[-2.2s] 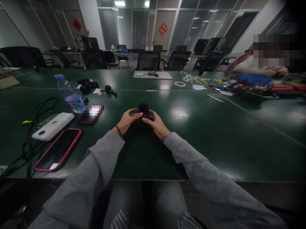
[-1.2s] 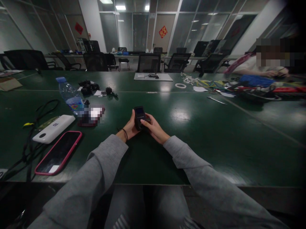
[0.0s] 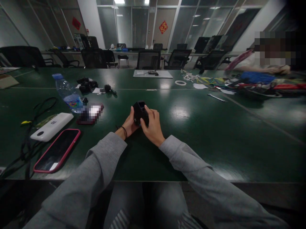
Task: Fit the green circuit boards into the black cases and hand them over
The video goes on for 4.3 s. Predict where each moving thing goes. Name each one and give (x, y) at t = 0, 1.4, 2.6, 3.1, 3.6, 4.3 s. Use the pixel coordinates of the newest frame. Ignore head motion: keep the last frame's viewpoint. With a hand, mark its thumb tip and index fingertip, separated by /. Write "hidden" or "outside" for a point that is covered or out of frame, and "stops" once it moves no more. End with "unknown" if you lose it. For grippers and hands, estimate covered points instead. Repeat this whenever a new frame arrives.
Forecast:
black plastic case: (141, 113) (149, 109) (169, 112) (197, 119) (277, 140) (277, 140)
left hand: (133, 107)/(144, 108) (132, 105)/(139, 106) (128, 104)/(133, 105) (126, 104)/(132, 106) (124, 103)/(133, 106) (125, 102)/(136, 103)
right hand: (142, 119)/(145, 105) (149, 112)/(151, 110) (173, 113)/(176, 108) unknown

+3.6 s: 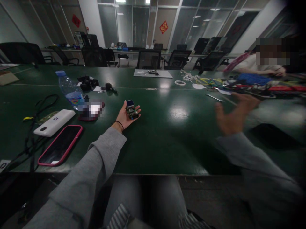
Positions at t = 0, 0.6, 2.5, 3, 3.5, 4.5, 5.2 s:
black plastic case: (274, 136) (274, 136) (274, 136) hidden hidden (140, 111) (141, 111)
green circuit board with small screen: (131, 109) (135, 107) hidden hidden hidden (140, 113) (141, 113)
left hand: (126, 101)/(135, 103) (127, 99)/(138, 101) (133, 103)/(139, 105) (133, 103)/(139, 105) (131, 103)/(139, 106) (141, 110)/(141, 109) (142, 110)/(141, 107)

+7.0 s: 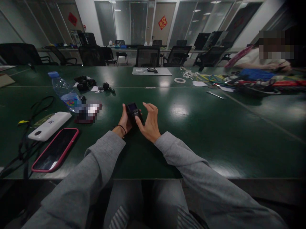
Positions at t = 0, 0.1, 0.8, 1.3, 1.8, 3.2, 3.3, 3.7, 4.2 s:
black plastic case: (134, 114) (134, 113) (134, 114) (153, 98) (140, 109) (140, 110) (141, 110) (143, 110) (143, 110)
left hand: (123, 104)/(138, 107) (124, 104)/(139, 107) (124, 103)/(139, 107) (120, 101)/(134, 104) (129, 103)/(136, 106) (135, 109)/(134, 104) stops
right hand: (137, 118)/(143, 104) (134, 120)/(140, 104) (131, 122)/(139, 106) (152, 107)/(161, 94) (140, 118)/(144, 105) (141, 119)/(144, 104) (141, 119)/(145, 103) (140, 119)/(147, 104) (142, 115)/(146, 109)

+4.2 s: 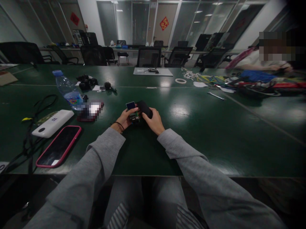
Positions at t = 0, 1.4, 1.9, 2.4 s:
black plastic case: (145, 109) (163, 117) (189, 122) (283, 141)
left hand: (138, 108)/(138, 106) (134, 106)/(134, 103) (134, 106)/(135, 104) (130, 102)/(134, 103)
right hand: (143, 114)/(147, 108) (164, 120)/(168, 113) unknown

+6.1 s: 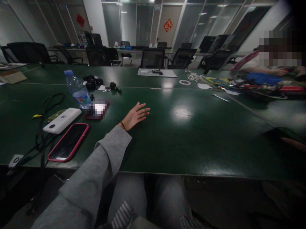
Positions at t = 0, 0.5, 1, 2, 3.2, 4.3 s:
black plastic case: (281, 137) hidden hidden (146, 109) (148, 110) (150, 110)
left hand: (141, 103)/(147, 105) (110, 120)/(99, 116) (154, 110)/(154, 112) (148, 103)/(145, 104) (149, 105)/(147, 104) (144, 99)/(153, 104)

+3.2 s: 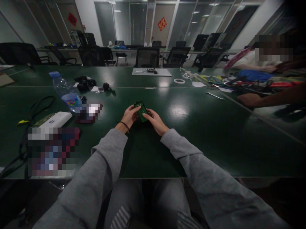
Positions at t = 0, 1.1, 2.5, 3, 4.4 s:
black plastic case: (141, 111) (143, 111) (138, 112) (141, 109) (151, 110)
green circuit board with small screen: (142, 113) hidden hidden (131, 113) (126, 112)
left hand: (142, 106)/(139, 105) (136, 100)/(146, 104) (130, 102)/(145, 106) (124, 102)/(139, 103) (120, 101)/(132, 103)
right hand: (143, 114)/(143, 109) (143, 116)/(145, 104) (135, 121)/(142, 104) (140, 116)/(148, 100) (156, 107)/(156, 109)

